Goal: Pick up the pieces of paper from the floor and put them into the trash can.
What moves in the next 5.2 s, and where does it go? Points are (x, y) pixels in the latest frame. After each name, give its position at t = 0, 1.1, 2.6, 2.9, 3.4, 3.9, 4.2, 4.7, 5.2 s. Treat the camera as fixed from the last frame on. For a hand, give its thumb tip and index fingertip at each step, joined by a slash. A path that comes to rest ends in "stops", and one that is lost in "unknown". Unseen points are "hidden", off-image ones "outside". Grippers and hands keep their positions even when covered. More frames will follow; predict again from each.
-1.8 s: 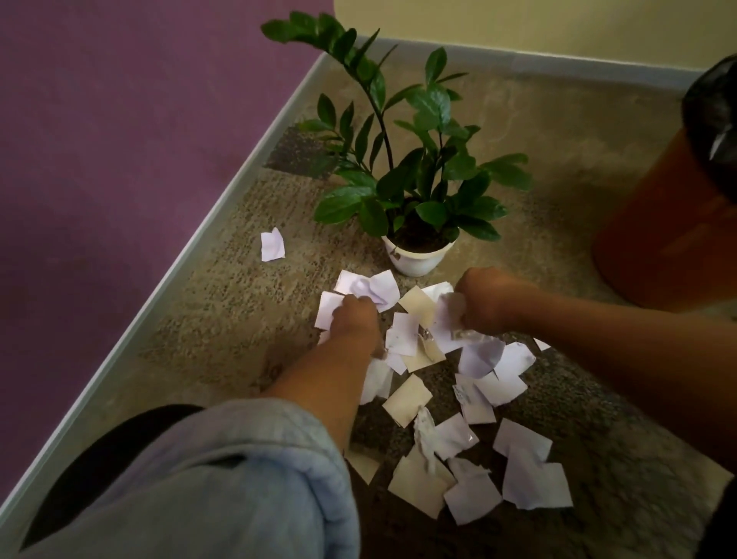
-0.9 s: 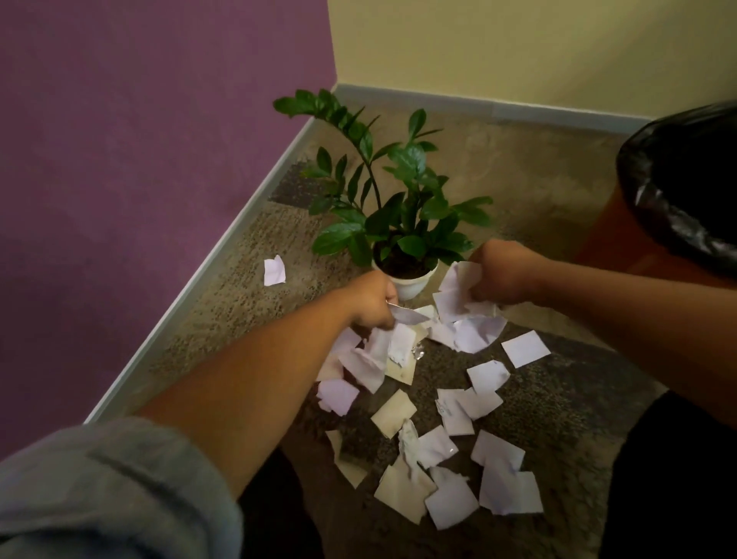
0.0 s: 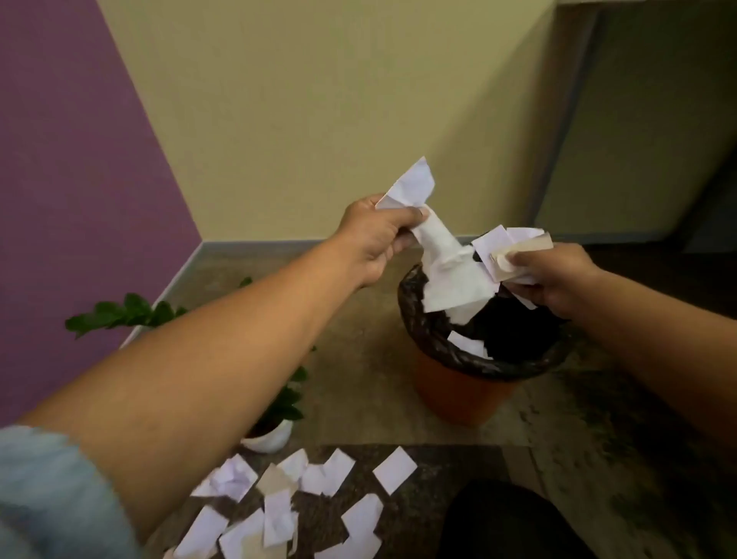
bunch of white and beige paper scraps: (198, 537) (198, 537) (199, 540) (206, 542) (162, 535) (158, 520) (146, 518) (207, 409) (402, 287)
bunch of white paper scraps: hidden hidden (339, 538) (304, 522) (266, 505) (275, 504) (283, 484) (318, 428) (490, 270)
left hand: (427, 217)/(419, 203) (425, 315)/(409, 290) outside/(198, 504) outside/(197, 528) (176, 554)/(158, 557) (167, 544)/(154, 538) (145, 550)/(119, 545) (221, 436)/(215, 422) (421, 280)/(409, 278)
right hand: (504, 259)/(512, 251) (481, 267)/(468, 280) (344, 527)/(334, 534) (290, 525)/(295, 515) (255, 548)/(262, 470) (275, 508)/(281, 481) (281, 488)/(285, 460) (320, 431)/(322, 420) (475, 280)/(491, 269)

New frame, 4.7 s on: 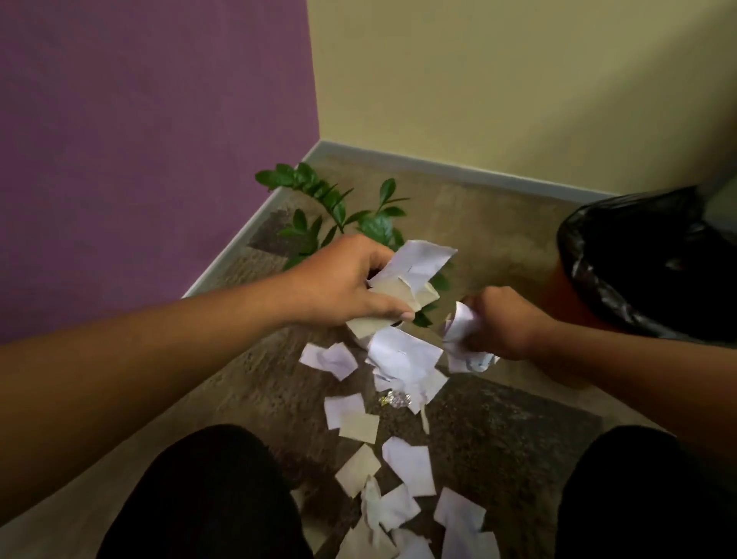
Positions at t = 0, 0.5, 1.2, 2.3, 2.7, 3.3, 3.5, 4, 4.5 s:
bunch of white and beige paper scraps: (401, 286) (634, 215) (673, 308) hidden hidden hidden hidden hidden hidden
bunch of white paper scraps: (464, 340) (730, 225) hidden hidden hidden hidden hidden hidden hidden
bunch of beige paper scraps: (307, 523) (307, 523) (307, 523) (307, 523) (321, 488) (339, 445) (345, 439) (345, 429) (319, 416)
bunch of white paper scraps: (464, 528) (464, 528) (464, 528) (464, 528) (449, 514) (426, 493) (402, 492) (384, 492) (406, 407)
left hand: (414, 314)/(404, 301) (651, 214)/(630, 210) (678, 268)/(642, 232) (367, 379)/(373, 370) unknown
right hand: (465, 343)/(470, 333) (707, 232)/(724, 225) (693, 276)/(699, 269) (464, 437)/(466, 428) unknown

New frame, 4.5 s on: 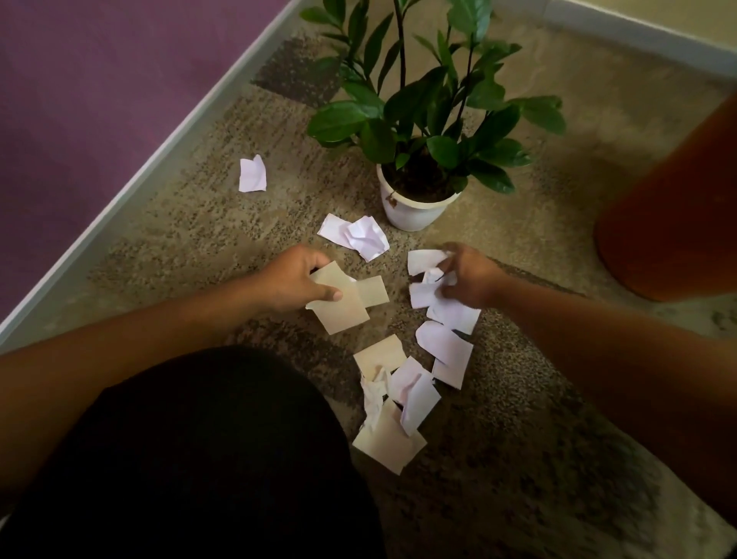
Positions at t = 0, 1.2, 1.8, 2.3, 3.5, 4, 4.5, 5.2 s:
bunch of beige paper scraps: (342, 297) outside outside hidden hidden hidden hidden hidden
bunch of white paper scraps: (442, 300) outside outside hidden hidden hidden hidden hidden
beige scrap and crumpled tissue: (378, 369) (378, 369) (378, 369) (378, 369) (383, 376) (384, 372) (374, 378) (319, 299)
bunch of white paper scraps: (446, 352) (446, 352) (446, 352) (446, 352) (446, 352) (431, 347) (436, 344) (415, 411)
thin beige paper strip: (465, 313) (465, 313) (465, 313) (465, 313) (467, 320) (485, 308) (491, 306) (480, 314)
left hand: (339, 297)/(340, 288) outside outside (607, 246)/(599, 231) (402, 333)/(400, 328) (380, 374)/(385, 311) (378, 369)/(385, 334) (333, 308)/(325, 280)
right hand: (440, 289)/(438, 267) outside outside (676, 198)/(665, 187) (471, 292)/(467, 280) (433, 369)/(437, 321) (434, 356)/(438, 327) (414, 393)/(411, 377)

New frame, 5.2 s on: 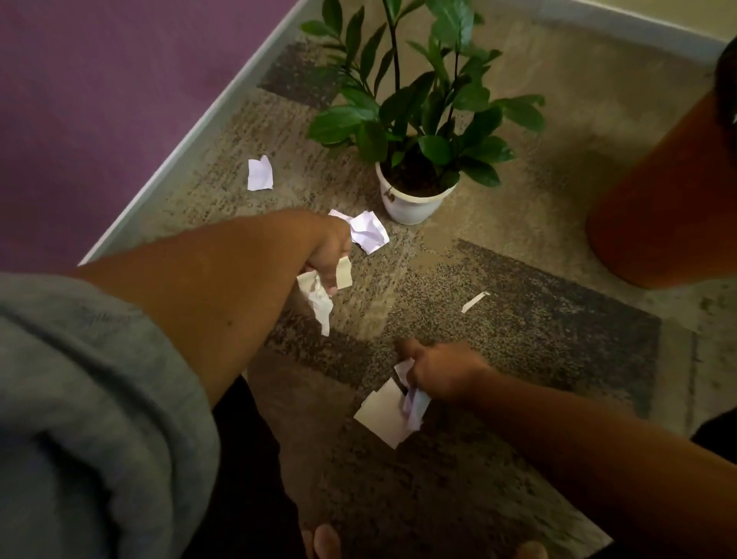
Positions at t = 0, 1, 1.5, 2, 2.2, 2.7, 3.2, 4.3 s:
beige scrap and crumpled tissue: (322, 288) outside outside hidden hidden hidden hidden hidden
bunch of white paper scraps: (413, 392) outside outside hidden hidden hidden hidden hidden
beige paper piece: (385, 414) (385, 414) (385, 414) (385, 414) (387, 415) (388, 324) (371, 238) (270, 174)
crumpled white paper: (364, 231) (364, 231) (364, 231) (364, 231) (364, 231) (364, 231) (370, 225) (277, 202)
thin beige paper strip: (474, 302) (474, 302) (474, 302) (474, 302) (474, 302) (476, 296) (500, 282) (493, 300)
left hand: (336, 296)/(328, 271) outside outside (470, 326)/(469, 307) (391, 404)/(409, 358) (384, 323)/(382, 318) (371, 238)/(366, 228) (280, 182)/(270, 172)
right hand: (412, 375)/(410, 361) outside outside (598, 219)/(601, 208) (517, 285)/(505, 283) (484, 298)/(474, 296) (500, 284)/(497, 288) (483, 305)/(481, 300)

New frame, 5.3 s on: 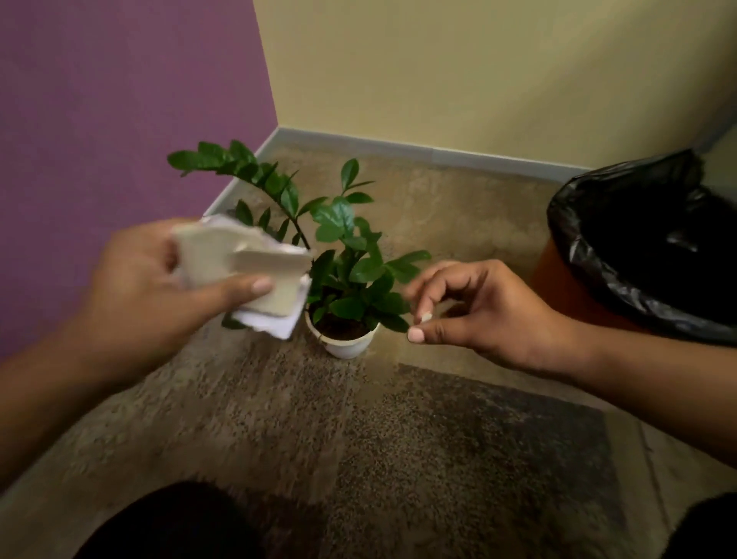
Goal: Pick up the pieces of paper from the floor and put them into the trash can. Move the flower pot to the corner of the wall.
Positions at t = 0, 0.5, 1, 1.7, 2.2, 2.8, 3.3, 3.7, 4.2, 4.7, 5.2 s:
green plant in white pot: (343, 302) (343, 302) (343, 302) (343, 302) (340, 302) (348, 266) (338, 59) outside outside (287, 86) (300, 139)
beige paper piece: (240, 267) (731, 149) hidden hidden hidden hidden hidden hidden hidden hidden hidden
crumpled white paper: (274, 309) (677, 239) (684, 278) hidden hidden hidden hidden hidden hidden hidden hidden
small white paper scrap: (248, 259) (703, 173) hidden hidden hidden hidden hidden hidden hidden hidden hidden
thin beige paper strip: (426, 317) (686, 200) hidden hidden hidden hidden hidden hidden hidden hidden hidden
left hand: (267, 290)/(265, 255) (657, 186)/(656, 191) (696, 173)/(638, 184) (357, 361)/(320, 357) (374, 347)/(316, 315) (387, 326)/(329, 293) (412, 189)/(306, 172) outside (291, 40)/(251, 71) (303, 127)/(282, 132) (309, 173)/(291, 173)
right hand: (413, 338)/(419, 324) (676, 199)/(680, 203) outside/(703, 200) (422, 409)/(411, 404) (398, 399)/(384, 391) (365, 339)/(384, 278) (387, 182)/(385, 141) outside (276, 20)/(301, 29) (313, 123)/(319, 117) (327, 176)/(330, 171)

